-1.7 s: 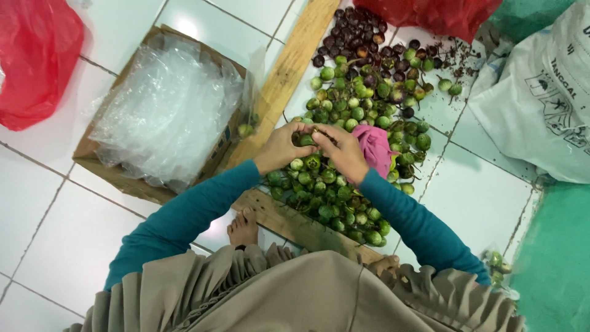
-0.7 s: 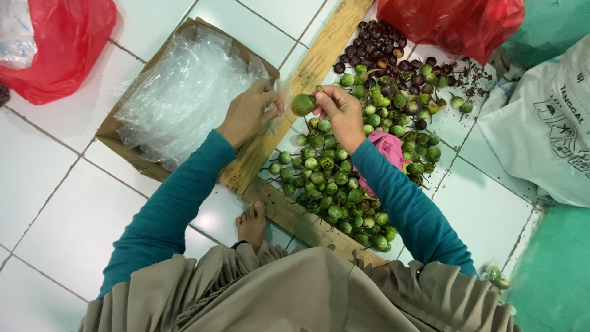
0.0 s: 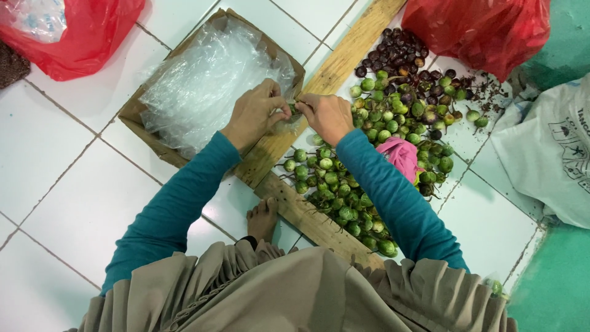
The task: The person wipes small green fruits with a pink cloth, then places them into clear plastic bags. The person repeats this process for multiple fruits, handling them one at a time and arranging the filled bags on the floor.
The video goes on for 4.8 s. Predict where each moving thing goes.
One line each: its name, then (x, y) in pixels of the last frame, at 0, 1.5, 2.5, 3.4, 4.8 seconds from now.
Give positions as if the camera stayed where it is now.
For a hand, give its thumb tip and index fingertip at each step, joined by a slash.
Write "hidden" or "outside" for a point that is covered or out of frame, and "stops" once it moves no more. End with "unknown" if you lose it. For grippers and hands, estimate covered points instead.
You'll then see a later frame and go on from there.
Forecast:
small round green fruit: (292, 110) (306, 129) (321, 140) (391, 228) (370, 237)
clear plastic bag with fruit: (286, 116) (303, 132) (314, 131) (431, 210) (405, 228)
left hand: (287, 118)/(282, 115) (292, 121)/(287, 118) (305, 126)/(300, 99) (430, 225)/(410, 235) (404, 244)/(391, 249)
right hand: (298, 105)/(301, 104) (314, 128)/(310, 118) (322, 128)/(326, 129) (463, 199)/(469, 182) (423, 208)/(422, 201)

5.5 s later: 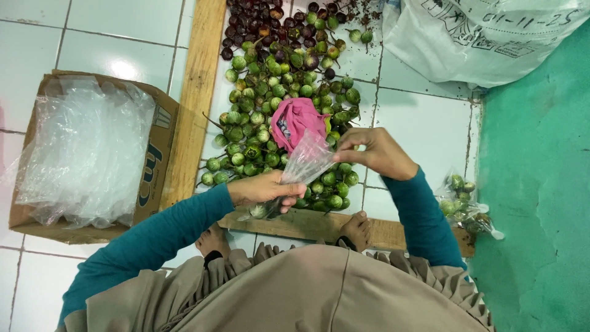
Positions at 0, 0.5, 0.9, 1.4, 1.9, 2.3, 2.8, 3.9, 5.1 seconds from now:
small round green fruit: (259, 210) (250, 204) (248, 202) (265, 193) (285, 182) (289, 179) hidden hidden (414, 188)
clear plastic bag with fruit: (291, 180) (277, 184) (274, 185) (273, 186) (290, 173) (292, 171) (295, 166) (293, 156) (398, 184)
left hand: (306, 186)/(300, 198) (298, 179)/(291, 192) (293, 177)/(287, 190) (288, 169)/(287, 179) (296, 155)/(301, 131) (293, 149)/(293, 143) (293, 161)/(292, 159) (292, 152)/(296, 146) (407, 197)/(419, 176)
right hand: (333, 159)/(336, 159) (317, 148)/(308, 142) (310, 163)/(280, 148) (300, 176)/(300, 177) (302, 147)/(299, 147) (293, 157)/(298, 144) (298, 155)/(297, 150) (300, 155)/(298, 134) (424, 176)/(422, 171)

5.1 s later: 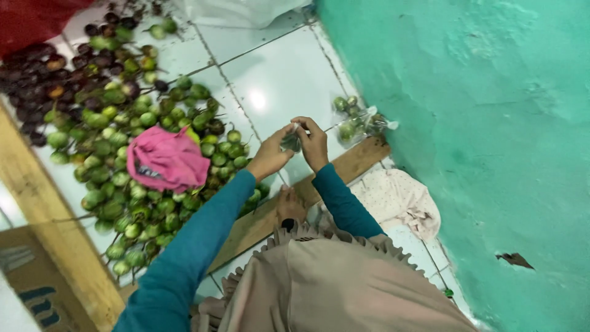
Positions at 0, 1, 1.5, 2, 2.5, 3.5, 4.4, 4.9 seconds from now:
small round green fruit: (289, 145) (328, 128) stops
clear plastic bag with fruit: (290, 141) (333, 125) stops
clear plastic bag: hidden hidden hidden outside outside (42, 261) (8, 251) (8, 251)
pink cloth: (167, 160) (167, 160) (167, 160) (167, 160) (167, 160) (167, 160) (177, 161) (200, 147)
left hand: (293, 154)/(292, 127) (299, 143)/(299, 126) (71, 252)/(72, 232) (37, 300)/(30, 288) outside (66, 233)/(67, 224) (58, 204)/(55, 207) (109, 163)/(120, 166)
right hand: (297, 124)/(293, 121) (296, 111)/(283, 107) (60, 225)/(56, 233) (5, 280)/(3, 281) (5, 267)/outside (82, 214)/(58, 221) (184, 154)/(162, 154) (192, 135)/(180, 129)

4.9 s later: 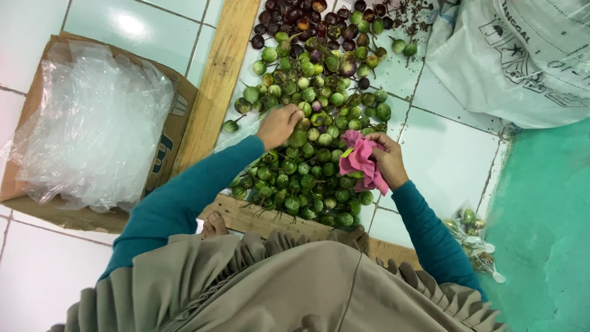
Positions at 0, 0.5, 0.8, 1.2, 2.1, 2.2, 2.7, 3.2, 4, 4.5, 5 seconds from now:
pink cloth: (361, 160) (368, 162) (378, 141) (379, 135) (341, 155) (355, 150) (340, 155) (335, 167) (341, 166) (342, 152) (379, 144)
small round green fruit: hidden hidden (325, 118) (321, 121) (327, 152) (338, 147) (322, 155) (319, 147) (331, 161) (322, 145) (335, 145)
left hand: (300, 113)/(299, 119) (311, 116)/(308, 105) (329, 110)/(330, 107) (311, 114)/(327, 110) (333, 149)/(341, 144) (330, 137)/(339, 138) (330, 141)/(336, 145) (339, 172)/(332, 126) (345, 170)/(334, 126) (337, 163)/(333, 136) (341, 159)/(341, 129)
right hand: (367, 148)/(364, 136) (376, 151)/(374, 139) (393, 132)/(391, 112) (401, 134)/(404, 116) (340, 157)/(342, 140) (365, 143)/(370, 128) (345, 157)/(345, 143) (339, 152)/(337, 150) (334, 153)/(337, 153) (338, 165)/(337, 137) (398, 137)/(388, 136)

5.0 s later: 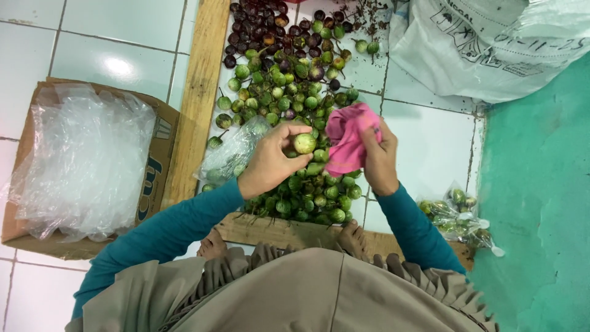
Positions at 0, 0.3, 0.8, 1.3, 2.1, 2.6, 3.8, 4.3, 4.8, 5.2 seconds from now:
pink cloth: (349, 137) (308, 154) (327, 152) (333, 162) (344, 151) (334, 156) (305, 165) (309, 157) (335, 165) (317, 165)
small round green fruit: (304, 143) (306, 146) (310, 149) (313, 150) (313, 145) (311, 147) hidden hidden (320, 174) (317, 164)
left hand: (312, 155)/(308, 128) (311, 162)/(303, 151) (318, 163)/(308, 142) (316, 161)/(307, 139) (300, 139)/(321, 156) (301, 145)/(318, 152) (294, 144)/(296, 149) (306, 146)/(320, 146) (315, 169)/(329, 164) (320, 166)/(328, 151)
right hand: (359, 127)/(351, 127) (307, 155)/(308, 135) (331, 140)/(332, 128) (328, 137)/(329, 131) (348, 149)/(349, 129) (337, 145)/(339, 133) (308, 155)/(307, 140) (315, 160)/(309, 138) (337, 141)/(346, 147) (320, 167)/(316, 145)

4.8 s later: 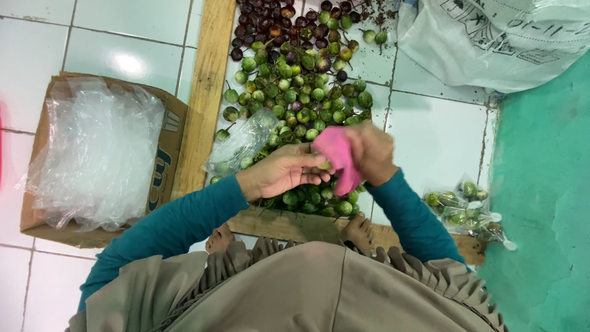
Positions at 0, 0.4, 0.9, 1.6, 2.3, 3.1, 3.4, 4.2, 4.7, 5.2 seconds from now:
clear plastic bag: (241, 143) (241, 143) (241, 143) (241, 143) (237, 148) (233, 153) (244, 160) (193, 169) (210, 170) (211, 170)
pink cloth: (338, 157) (321, 155) (381, 131) (330, 139) (316, 164) (310, 185) stops
small round green fruit: (324, 164) (320, 153) (316, 138) (315, 135) (272, 130) (238, 134) (240, 132) (199, 170) (209, 153) (210, 162)
left hand: (318, 158)/(332, 154) (323, 156)/(331, 141) (314, 144)/(321, 125) (320, 145)/(322, 124) (266, 117)/(275, 113) (209, 161)/(205, 149) (214, 164)/(213, 167) (195, 145)/(185, 126) (205, 153)/(213, 143) (206, 152)/(212, 135)
right hand: (341, 131)/(350, 138) (323, 156)/(319, 134) (425, 104)/(402, 118) (336, 145)/(336, 134) (312, 144)/(319, 133) (239, 115)/(239, 122) (241, 113)/(240, 120) (207, 164)/(200, 159) (214, 135)/(217, 143) (214, 148)/(212, 151)

